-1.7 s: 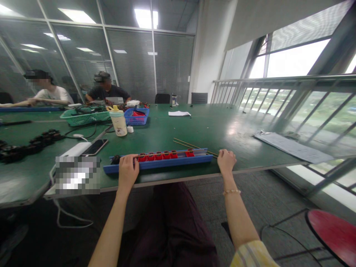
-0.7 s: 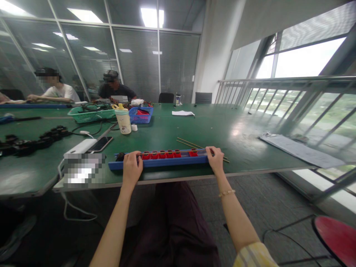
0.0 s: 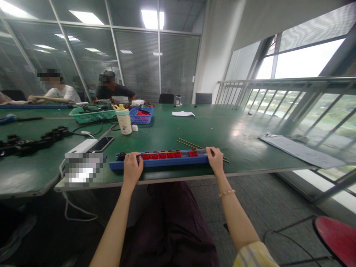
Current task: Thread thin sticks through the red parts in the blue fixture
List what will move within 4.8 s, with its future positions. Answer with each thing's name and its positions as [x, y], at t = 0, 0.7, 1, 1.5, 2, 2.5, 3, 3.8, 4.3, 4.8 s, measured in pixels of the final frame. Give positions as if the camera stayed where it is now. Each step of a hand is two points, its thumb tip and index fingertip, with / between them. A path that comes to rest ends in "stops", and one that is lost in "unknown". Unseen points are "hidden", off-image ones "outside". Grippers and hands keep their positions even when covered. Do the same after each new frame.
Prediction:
thin brass-colored stick: [176, 150] [176, 150] [176, 150] [176, 150] [176, 150] [176, 151] [177, 151] [198, 146] [200, 146] [200, 148]
right hand: [208, 148]/[206, 152] [207, 148]/[206, 153] [207, 148]/[206, 154] [209, 148]/[208, 153] [210, 147]/[207, 151] [204, 150]/[204, 151] [210, 148]/[209, 150] [225, 148]/[223, 153] [223, 149]/[222, 152] [222, 157]/[219, 156]

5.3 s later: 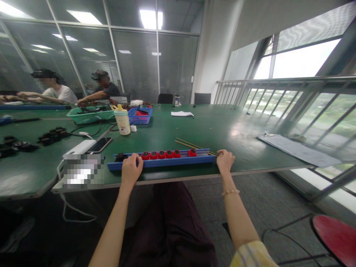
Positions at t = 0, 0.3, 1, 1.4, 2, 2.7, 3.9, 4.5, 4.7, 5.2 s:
thin brass-colored stick: [199, 148] [199, 149] [201, 149] [202, 149] [202, 149] [202, 150] [208, 149] [186, 140] [174, 145] [172, 150]
thin brass-colored stick: [199, 150] [199, 150] [201, 150] [201, 150] [202, 150] [202, 150] [207, 150] [186, 140] [174, 145] [172, 149]
thin brass-colored stick: [200, 148] [200, 148] [201, 149] [203, 148] [203, 148] [202, 149] [209, 148] [190, 137] [175, 140] [172, 145]
right hand: [222, 155]/[218, 153] [221, 152]/[217, 149] [217, 156]/[215, 156] [220, 156]/[218, 156] [222, 157]/[221, 157] [217, 158]/[216, 157] [226, 158]/[225, 159] [212, 146]/[208, 146] [202, 148]/[197, 149] [198, 151]/[195, 152]

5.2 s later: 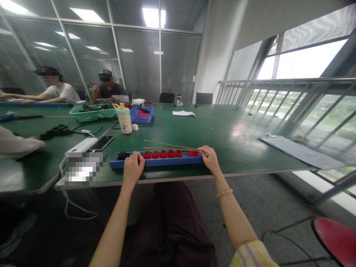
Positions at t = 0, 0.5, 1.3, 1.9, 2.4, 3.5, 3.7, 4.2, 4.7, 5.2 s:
left hand: [142, 157]/[141, 158] [142, 157]/[143, 153] [142, 159]/[147, 153] [143, 159]/[147, 153] [143, 159]/[148, 153] stops

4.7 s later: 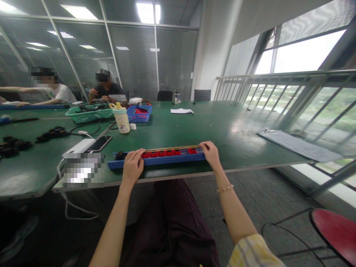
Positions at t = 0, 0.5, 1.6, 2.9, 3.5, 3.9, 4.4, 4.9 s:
thin brass-colored stick: [172, 148] [173, 148] [174, 147] [176, 146] [178, 146] [179, 142] [177, 144] [177, 144]
right hand: [202, 144]/[200, 146] [201, 145]/[200, 147] [203, 143]/[202, 143] [208, 140]/[210, 138] [216, 140]/[216, 141] [214, 140]/[214, 141] [212, 140]/[212, 140] [212, 139]/[212, 139]

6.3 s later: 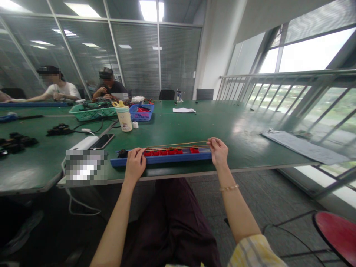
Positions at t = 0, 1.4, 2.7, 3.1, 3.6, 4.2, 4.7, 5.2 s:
thin brass-colored stick: [177, 147] [178, 147] [179, 147] [179, 147] [179, 147] [188, 147] stops
right hand: [212, 139]/[212, 139] [209, 142]/[209, 142] [211, 143]/[213, 143] [211, 143]/[211, 142] [209, 143]/[210, 141] [221, 143]/[223, 143] stops

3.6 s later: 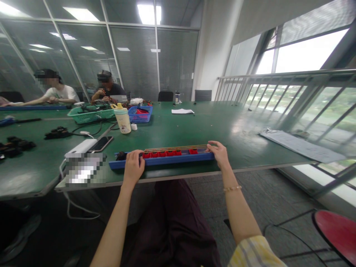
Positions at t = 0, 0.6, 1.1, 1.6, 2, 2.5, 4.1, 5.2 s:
thin brass-colored stick: [178, 148] [186, 148] [187, 148] [188, 148] [205, 149] [222, 140] hidden [216, 148]
right hand: [208, 144]/[208, 142] [219, 144]/[221, 143] [220, 144]/[220, 145] [221, 143]/[221, 146] [241, 145]/[239, 148] [250, 148]/[249, 152] unknown

